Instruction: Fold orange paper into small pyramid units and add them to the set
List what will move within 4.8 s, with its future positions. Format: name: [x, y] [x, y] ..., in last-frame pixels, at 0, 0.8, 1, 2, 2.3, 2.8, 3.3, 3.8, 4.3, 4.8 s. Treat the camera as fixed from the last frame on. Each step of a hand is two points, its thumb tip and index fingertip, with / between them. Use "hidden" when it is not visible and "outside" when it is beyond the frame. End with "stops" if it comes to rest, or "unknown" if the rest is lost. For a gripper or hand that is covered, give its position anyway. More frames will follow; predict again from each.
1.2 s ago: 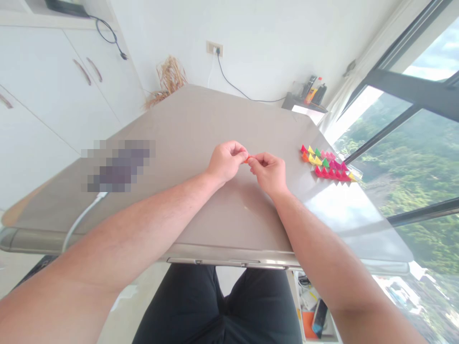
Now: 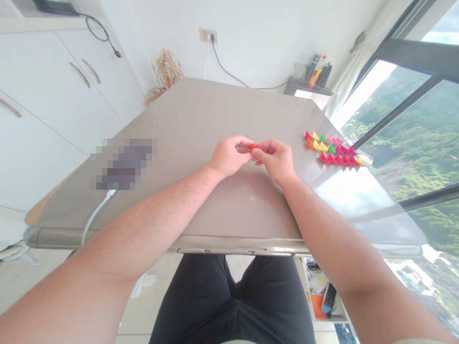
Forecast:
left hand: [259, 156]/[255, 150] [255, 157]/[254, 150] [255, 156]/[255, 149] [252, 150]/[249, 143] [253, 142]/[248, 141] [254, 143]/[247, 142] [258, 148]/[256, 146] [259, 152]/[250, 155] [258, 147]/[252, 151] [256, 148]/[249, 149]

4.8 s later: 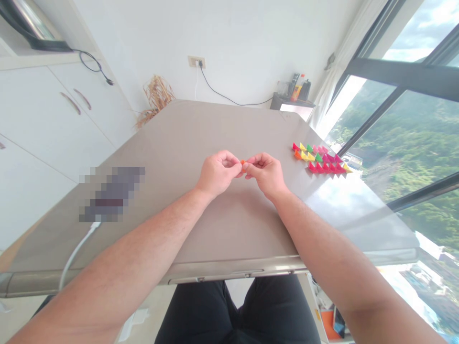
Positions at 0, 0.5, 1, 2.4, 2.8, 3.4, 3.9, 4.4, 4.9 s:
left hand: [246, 165]/[239, 166] [244, 163]/[241, 160] [241, 166]/[240, 165] [242, 166]/[240, 172] [241, 167]/[239, 173] [240, 171]/[239, 178] stops
right hand: [240, 163]/[249, 165] [245, 162]/[246, 163] [243, 168]/[245, 170] [244, 170]/[246, 171] [244, 168]/[247, 169] [244, 172]/[247, 174] [247, 170]/[246, 173] stops

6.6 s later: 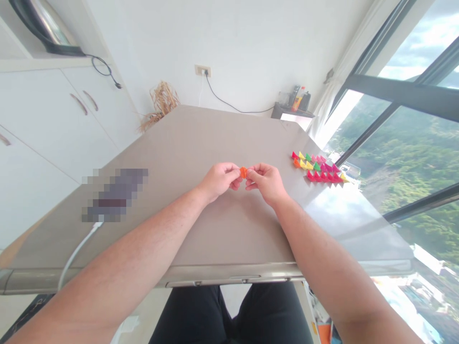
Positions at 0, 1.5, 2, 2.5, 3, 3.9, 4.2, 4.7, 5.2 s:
small folded orange paper: [244, 173] [243, 182] [242, 177] [240, 174] [242, 180] [240, 182] [240, 180] [241, 177] [241, 173]
left hand: [243, 173]/[242, 177] [246, 180]/[239, 183] [246, 175]/[240, 179] [244, 172]/[239, 178] [246, 179]/[239, 183] [242, 177]/[242, 180] [242, 177]/[242, 180] [241, 172]/[240, 173] [237, 168]/[237, 168]
right hand: [245, 171]/[248, 174] [242, 178]/[247, 180] [242, 178]/[245, 182] [239, 174]/[243, 185] [242, 174]/[245, 180] [242, 177]/[243, 178] [243, 177]/[243, 178] [246, 176]/[247, 175] [249, 177]/[246, 169]

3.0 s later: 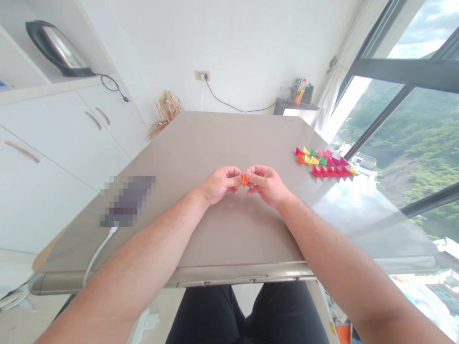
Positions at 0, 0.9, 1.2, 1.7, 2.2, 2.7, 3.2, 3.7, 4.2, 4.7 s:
small folded orange paper: [245, 180] [243, 182] [243, 180] [244, 176] [243, 172] [247, 172] [245, 171] [244, 168] [243, 169] [238, 165]
left hand: [248, 178]/[242, 183] [245, 177]/[245, 180] [244, 177]/[245, 179] [243, 172]/[242, 173] [239, 168]/[239, 168] [243, 168]/[241, 170] [241, 164]/[238, 167] [244, 171]/[241, 166] [242, 170]/[240, 167] [243, 167]/[238, 167]
right hand: [243, 174]/[248, 180] [245, 177]/[246, 178] [246, 177]/[246, 178] [249, 175]/[249, 175] [252, 176]/[248, 169] [244, 175]/[246, 172] [243, 171]/[245, 167] [242, 172]/[242, 170] [239, 175]/[239, 173] [240, 173]/[239, 178]

